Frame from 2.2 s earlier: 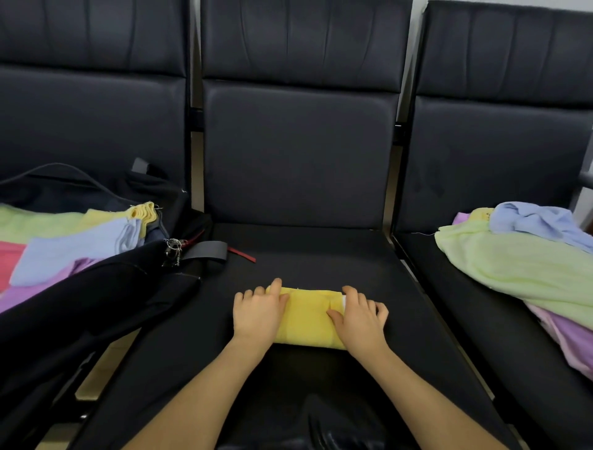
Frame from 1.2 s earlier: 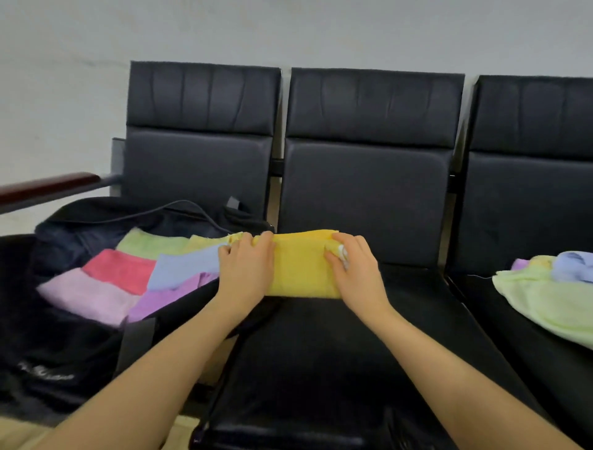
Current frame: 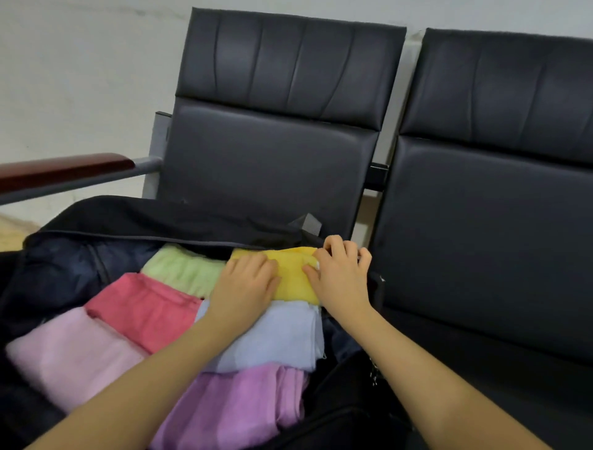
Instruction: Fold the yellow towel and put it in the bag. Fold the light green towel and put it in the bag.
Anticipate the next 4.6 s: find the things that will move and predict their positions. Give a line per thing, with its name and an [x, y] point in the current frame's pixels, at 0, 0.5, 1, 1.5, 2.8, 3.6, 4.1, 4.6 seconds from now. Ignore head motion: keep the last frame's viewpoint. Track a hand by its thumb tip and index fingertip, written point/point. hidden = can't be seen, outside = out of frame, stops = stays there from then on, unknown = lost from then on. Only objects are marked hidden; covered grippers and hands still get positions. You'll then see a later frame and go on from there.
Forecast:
left hand: [274, 270]/[266, 270] [286, 277]/[275, 266] [275, 271]/[262, 261] [465, 350]/[455, 317] outside outside outside outside
right hand: [308, 279]/[319, 271] [310, 271]/[305, 252] [326, 281]/[323, 259] [569, 381]/[542, 342] outside outside outside outside

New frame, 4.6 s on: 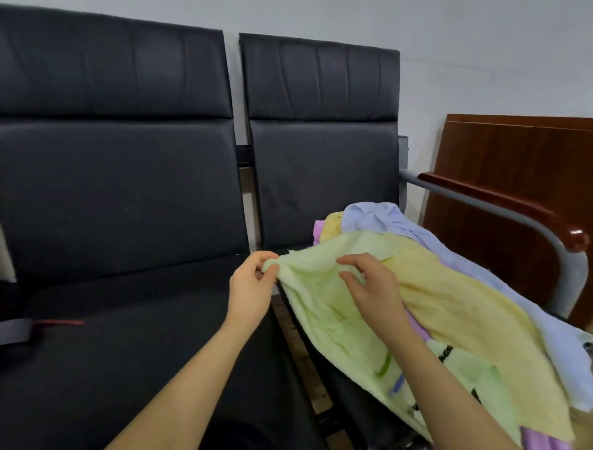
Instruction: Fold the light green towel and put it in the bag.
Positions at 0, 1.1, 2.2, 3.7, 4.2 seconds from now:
light green striped towel: [343, 311] [99, 394] [150, 419] [74, 430] [92, 423]
left hand: [274, 265]/[281, 259] [34, 281]/[38, 255] [127, 377]/[119, 363] [90, 295]/[85, 308] [102, 302]/[104, 303]
right hand: [345, 273]/[337, 263] [160, 259]/[164, 224] [136, 340]/[155, 325] [126, 301]/[117, 298] [132, 316]/[125, 281]

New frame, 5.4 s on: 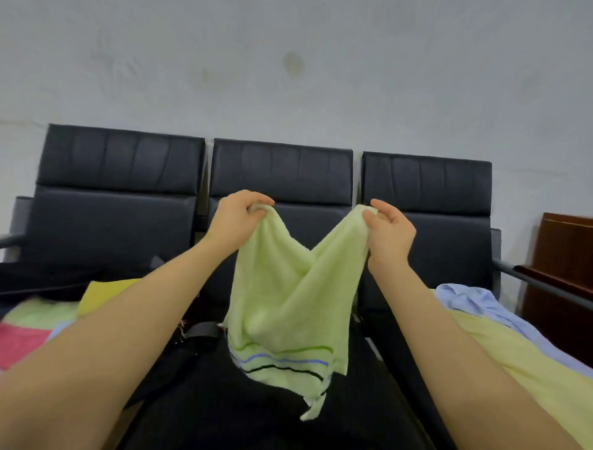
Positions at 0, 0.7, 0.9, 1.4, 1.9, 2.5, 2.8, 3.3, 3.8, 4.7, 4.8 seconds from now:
light green striped towel: [292, 302] [296, 309] [300, 300] [294, 310] [295, 304] [299, 302] [300, 311] [295, 285] [289, 296] [290, 390] [290, 388]
left hand: [261, 207]/[272, 200] [223, 209]/[225, 197] [218, 211]/[219, 209] [215, 214]/[216, 205] [214, 217]/[210, 223] [206, 207]/[204, 214] [206, 216]/[205, 225] [221, 225]/[222, 230] [214, 272]/[214, 276] [218, 365]/[214, 361] [221, 346]/[212, 355]
right hand: [366, 214]/[371, 202] [384, 226]/[399, 207] [389, 232]/[383, 226] [388, 231]/[386, 222] [391, 235]/[388, 236] [400, 219]/[394, 224] [398, 218]/[393, 234] [368, 224]/[361, 234] [374, 263]/[368, 273] [351, 335]/[354, 343] [352, 328]/[355, 337]

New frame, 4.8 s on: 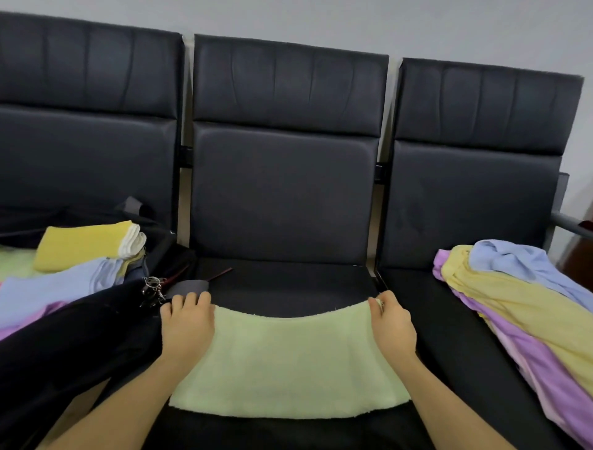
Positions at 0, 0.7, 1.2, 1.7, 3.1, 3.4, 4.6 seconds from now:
light green striped towel: [292, 365] [291, 362] [289, 381] [284, 379] [308, 376] [291, 366] [284, 358]
left hand: [208, 312]/[199, 321] [268, 354]/[257, 323] [255, 356]/[251, 330] [210, 388]/[216, 350] [289, 359]/[292, 345] [265, 365]/[264, 339] [251, 389]/[250, 387]
right hand: [373, 296]/[376, 307] [307, 350]/[313, 323] [326, 376]/[323, 345] [294, 381]/[289, 351] [333, 348]/[333, 335] [315, 348]/[312, 343] [308, 405]/[307, 381]

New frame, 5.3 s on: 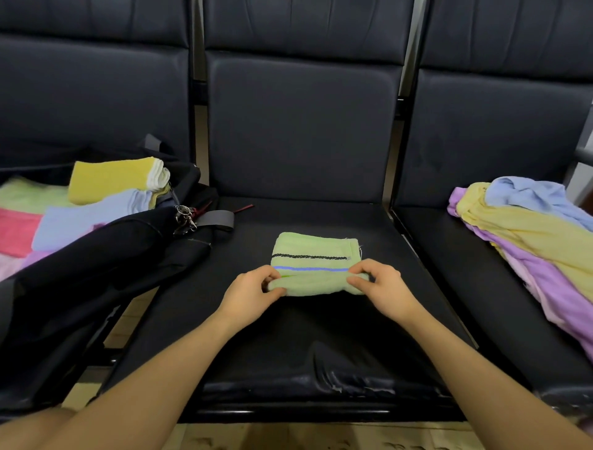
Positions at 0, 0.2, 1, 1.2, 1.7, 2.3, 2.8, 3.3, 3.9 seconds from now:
light green striped towel: [315, 266] [317, 271] [312, 273] [310, 272] [310, 272] [310, 272] [311, 279] [259, 244] [39, 169]
left hand: [283, 292]/[280, 284] [282, 283]/[281, 264] [276, 254]/[268, 236] [272, 254]/[264, 243] [276, 259]/[271, 259] [273, 257]/[268, 237] [286, 268]/[281, 249] [222, 228]/[221, 210] [19, 168]/[25, 166]
right hand: [347, 277]/[347, 278] [341, 303]/[343, 285] [345, 263]/[350, 257] [342, 264]/[354, 249] [341, 266]/[344, 257] [340, 263]/[353, 255] [333, 268]/[336, 254] [295, 224]/[294, 207] [103, 144]/[107, 133]

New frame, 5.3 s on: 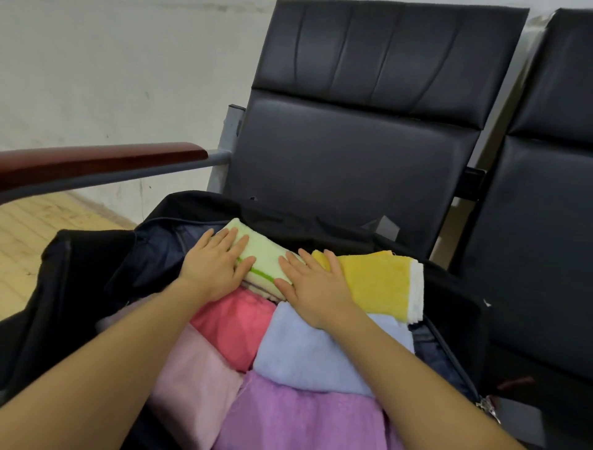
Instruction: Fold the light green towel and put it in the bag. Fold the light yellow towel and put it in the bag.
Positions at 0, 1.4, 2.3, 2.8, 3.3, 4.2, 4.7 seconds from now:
light green striped towel: [261, 259] [446, 379] hidden hidden hidden hidden hidden
left hand: [251, 259]/[247, 231] outside unknown
right hand: [274, 271]/[278, 261] outside unknown

